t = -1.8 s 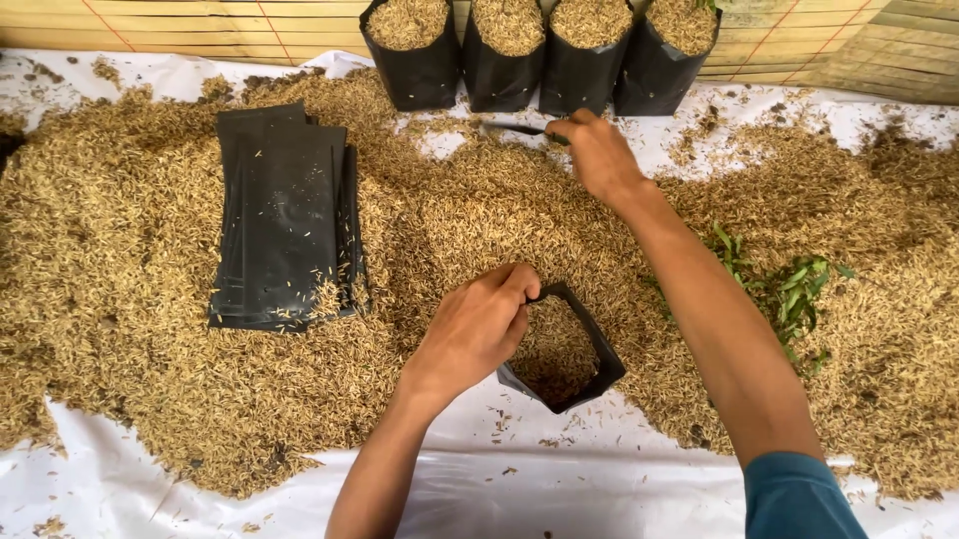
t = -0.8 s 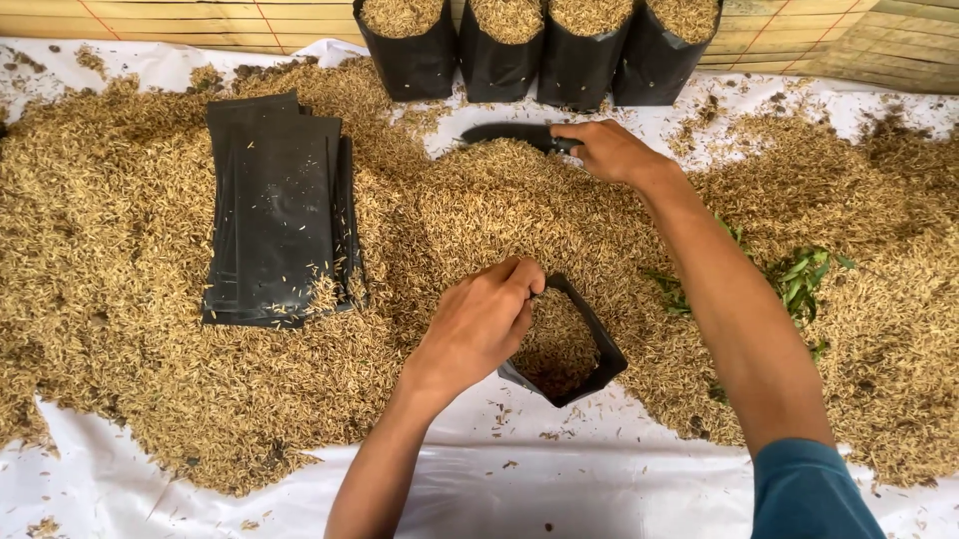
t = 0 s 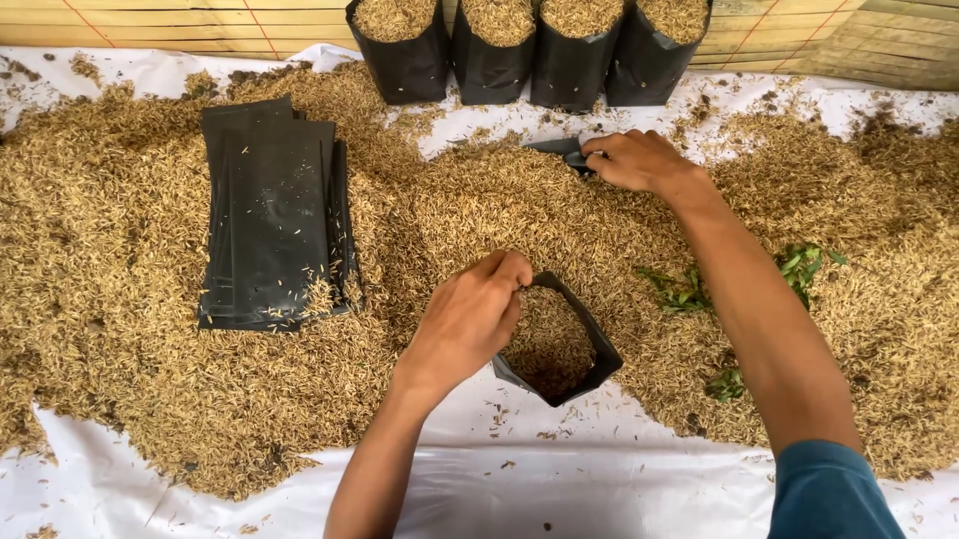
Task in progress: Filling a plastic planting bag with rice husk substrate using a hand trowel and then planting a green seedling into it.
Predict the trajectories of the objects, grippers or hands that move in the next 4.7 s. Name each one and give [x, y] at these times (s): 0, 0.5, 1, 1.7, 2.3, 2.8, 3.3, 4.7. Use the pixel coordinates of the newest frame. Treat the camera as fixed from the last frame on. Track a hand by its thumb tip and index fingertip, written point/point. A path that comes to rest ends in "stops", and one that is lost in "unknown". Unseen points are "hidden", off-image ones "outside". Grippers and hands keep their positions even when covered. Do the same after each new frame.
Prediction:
black hand trowel: [569, 151] [658, 157] [674, 210] [613, 327] [720, 161] [636, 165] [672, 219] [699, 325]
left hand: [503, 303]/[523, 287] [503, 302]/[520, 289] [468, 265]/[488, 225] [564, 399]/[483, 308] [566, 379]/[493, 299] [565, 391]/[507, 299] [573, 390]/[505, 296] [519, 249]/[600, 263]
right hand: [594, 164]/[586, 155] [676, 165]/[674, 168] [711, 215]/[700, 206] [656, 344]/[672, 291] [752, 169]/[756, 157] [656, 171]/[658, 170] [710, 221]/[701, 210] [645, 322]/[634, 323]

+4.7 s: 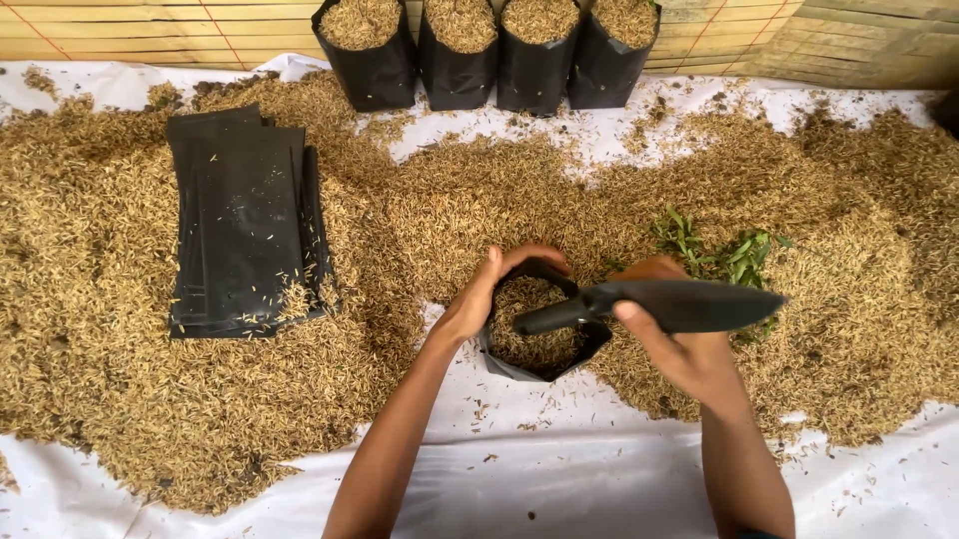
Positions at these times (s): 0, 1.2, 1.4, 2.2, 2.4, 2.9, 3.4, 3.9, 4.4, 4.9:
black hand trowel: [659, 305] [654, 311] [646, 303] [607, 339] [607, 344] [633, 326] [622, 305] [639, 295] [618, 325] [643, 359]
left hand: [489, 244]/[567, 255] [503, 254]/[545, 256] [504, 239]/[552, 245] [518, 259]/[561, 262] [523, 285]/[540, 257] [519, 269]/[539, 246] [495, 277]/[517, 252] [490, 280]/[521, 276] [493, 281]/[519, 271] [502, 279]/[526, 266]
right hand: [610, 306]/[600, 308] [628, 302]/[624, 305] [619, 299]/[618, 297] [578, 331]/[571, 329] [580, 342]/[575, 342] [612, 333]/[610, 331] [602, 305]/[602, 307] [613, 285]/[610, 290] [592, 318]/[584, 315] [603, 356]/[600, 352]

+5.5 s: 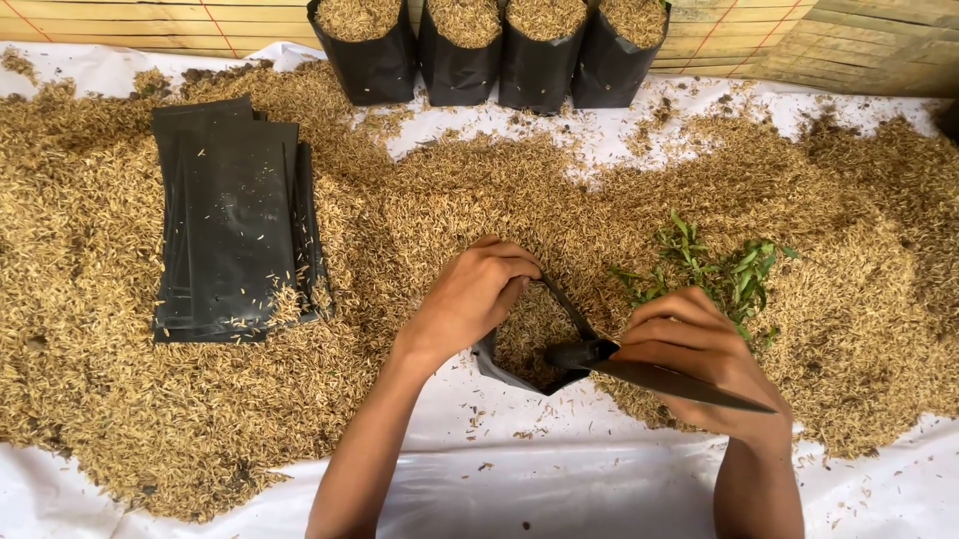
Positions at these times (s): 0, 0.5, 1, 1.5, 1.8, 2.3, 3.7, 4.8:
black hand trowel: [652, 377] [656, 339] [621, 329] [725, 288] [641, 148] [573, 176] [633, 237] [618, 305]
left hand: [516, 282]/[538, 278] [508, 281]/[527, 274] [497, 283]/[511, 275] [497, 287]/[506, 276] [490, 289]/[500, 277] [492, 292]/[504, 281] [483, 321]/[496, 319] [487, 316]/[494, 316]
right hand: [634, 377]/[621, 364] [636, 331]/[631, 329] [597, 326]/[595, 327] [642, 274]/[647, 268] [674, 183]/[681, 162] [595, 186]/[584, 182] [667, 241]/[651, 225] [702, 294]/[650, 266]

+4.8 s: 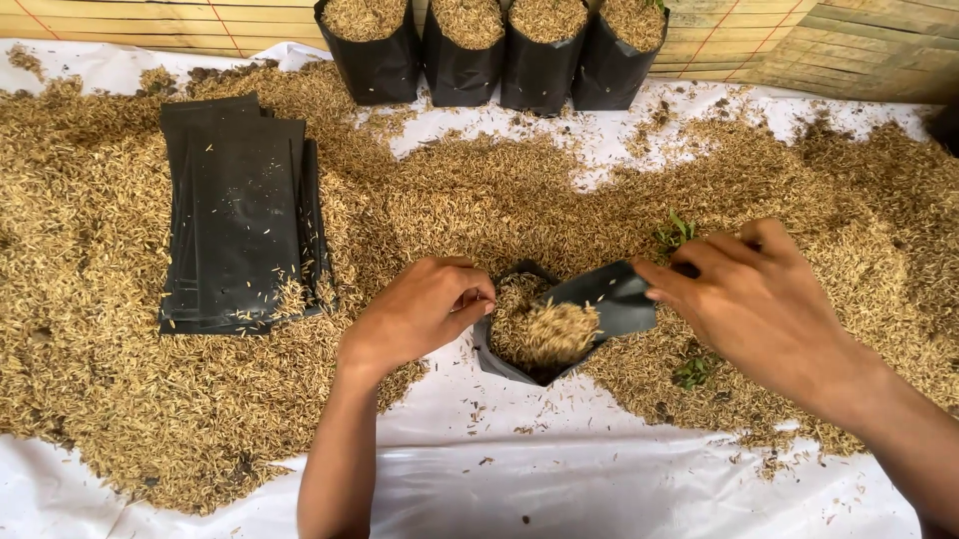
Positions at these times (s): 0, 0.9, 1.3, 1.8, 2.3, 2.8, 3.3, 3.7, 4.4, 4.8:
black hand trowel: [617, 296] [675, 281] [654, 296] [651, 311] [648, 307] [665, 330] [649, 320] [611, 345] [611, 313] [616, 135]
left hand: [489, 307]/[496, 306] [507, 296]/[516, 283] [494, 279]/[511, 257] [494, 286]/[512, 265] [506, 281]/[520, 267] [498, 292]/[510, 273] [489, 287]/[500, 278] stops
right hand: [699, 286]/[649, 258] [625, 295]/[614, 298] [597, 291]/[597, 283] [588, 319]/[594, 320] [607, 299]/[613, 310] [621, 317]/[627, 332] [607, 305]/[600, 317] [585, 343]/[582, 348] [560, 346]/[565, 315] [657, 199]/[642, 173]

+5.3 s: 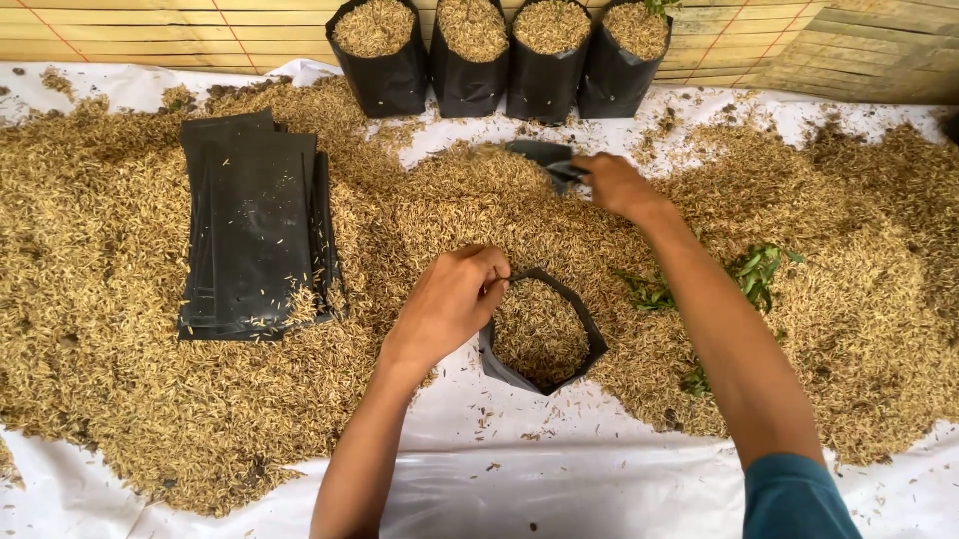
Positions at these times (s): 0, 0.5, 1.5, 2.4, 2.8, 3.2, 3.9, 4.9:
black hand trowel: [554, 162] [566, 181] [634, 212] [621, 270] [680, 177] [565, 187] [630, 177] [643, 235]
left hand: [495, 295]/[504, 287] [493, 293]/[504, 287] [533, 392]/[472, 278] [553, 392]/[474, 291] [551, 392]/[480, 293] [547, 388]/[489, 296] [558, 400]/[501, 296] [543, 394]/[543, 314]
right hand: [593, 192]/[566, 172] [600, 195]/[580, 185] [665, 217]/[653, 202] [659, 265]/[662, 233] [712, 180]/[710, 178] [578, 203]/[570, 198] [659, 183]/[654, 180] [710, 248]/[709, 232]

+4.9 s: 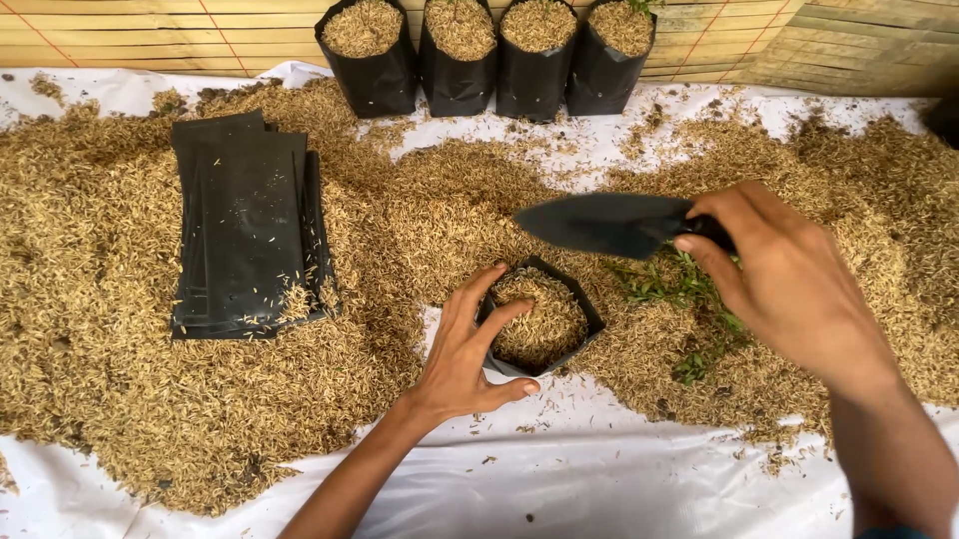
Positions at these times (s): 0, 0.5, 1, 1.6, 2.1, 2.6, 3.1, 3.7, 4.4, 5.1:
black hand trowel: [629, 225] [669, 258] [649, 282] [668, 301] [654, 299] [696, 301] [688, 306] [640, 306] [634, 308] [626, 334]
left hand: [534, 383]/[534, 306] [526, 370]/[530, 320] [549, 394]/[491, 261] [505, 370]/[497, 265] [474, 296]/[511, 238] [487, 252]/[553, 243] [486, 240]/[560, 253] [483, 237]/[562, 253] [479, 233]/[558, 257] [479, 239]/[568, 257]
right hand: [694, 236]/[693, 221] [630, 279]/[612, 270] [596, 282]/[597, 267] [612, 314]/[608, 305] [602, 313]/[599, 306] [648, 308]/[651, 293] [635, 299]/[638, 305] [603, 297]/[606, 302] [599, 305]/[602, 307] [588, 332]/[587, 330]

